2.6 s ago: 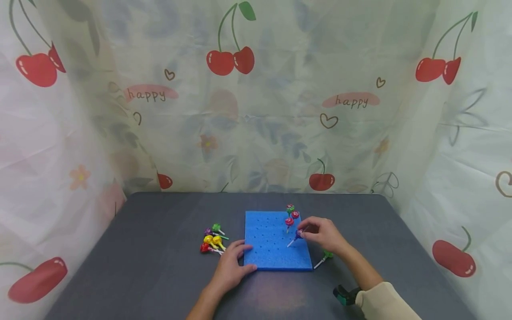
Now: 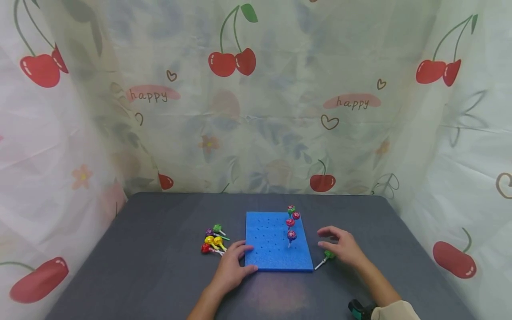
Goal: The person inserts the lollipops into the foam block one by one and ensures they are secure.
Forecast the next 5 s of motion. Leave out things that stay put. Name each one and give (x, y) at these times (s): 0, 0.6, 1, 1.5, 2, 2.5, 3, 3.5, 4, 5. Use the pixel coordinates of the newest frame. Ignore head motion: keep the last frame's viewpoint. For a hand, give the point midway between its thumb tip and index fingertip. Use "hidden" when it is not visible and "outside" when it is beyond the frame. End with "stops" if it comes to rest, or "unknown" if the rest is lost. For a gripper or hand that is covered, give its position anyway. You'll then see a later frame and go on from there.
green lollipop: (329, 255) (329, 254) (328, 254) (329, 245) (322, 238) (318, 238) (316, 237) (309, 236) (303, 234) (300, 236)
right hand: (316, 235) (323, 245) (324, 247) (326, 237) (320, 231) (316, 235) (314, 234) (307, 232) (301, 227) (297, 229)

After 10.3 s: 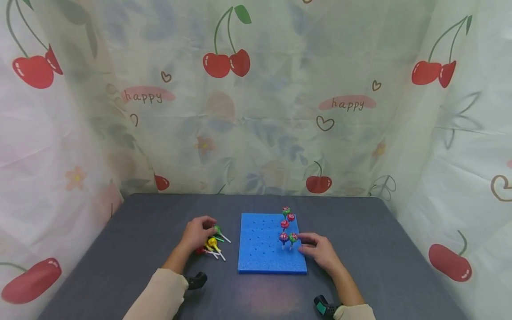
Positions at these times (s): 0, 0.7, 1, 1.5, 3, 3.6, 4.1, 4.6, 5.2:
green lollipop: (217, 230) (231, 214) (239, 215) (249, 214) (265, 214) stops
left hand: (218, 223) (231, 210) (239, 211) (249, 211) (267, 213) (265, 212) (257, 216) (244, 218) (230, 226)

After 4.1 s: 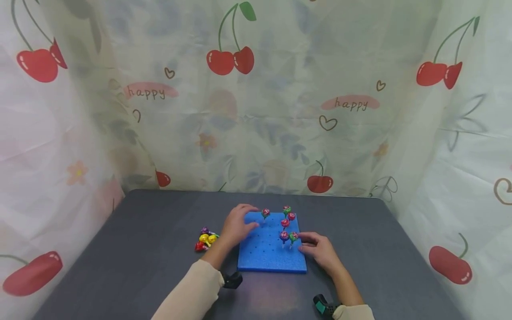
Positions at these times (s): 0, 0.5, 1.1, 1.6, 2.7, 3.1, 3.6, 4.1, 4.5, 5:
purple lollipop with green stick: (205, 231) (205, 231) hidden hidden (203, 228) (204, 228) (204, 227) (208, 222) (215, 220) (227, 223)
left hand: (258, 215) (245, 216) (231, 224) (226, 228) (210, 223) (208, 222) (210, 222) (214, 220) (220, 219) (230, 220)

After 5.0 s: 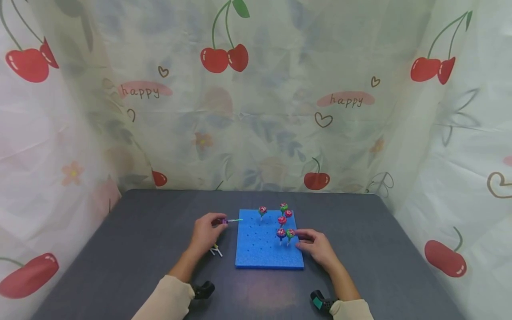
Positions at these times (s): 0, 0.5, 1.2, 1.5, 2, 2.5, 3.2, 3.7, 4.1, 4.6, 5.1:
purple lollipop with green stick: (224, 221) (233, 223) (237, 220) (238, 219) (240, 218) (244, 216) (252, 211) stops
left hand: (227, 218) (235, 218) (241, 217) (242, 218) (244, 217) (248, 215) (254, 207) (258, 206) (258, 208) (257, 208) (252, 210)

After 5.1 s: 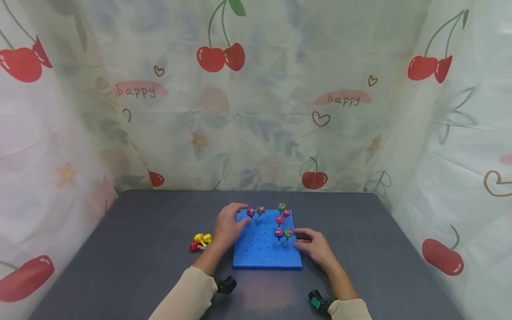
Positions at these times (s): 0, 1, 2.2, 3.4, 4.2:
yellow lollipop: (207, 238) (207, 238) (207, 238) (209, 233) (222, 224)
left hand: (250, 211) (236, 220) (214, 231) (213, 229) (225, 219)

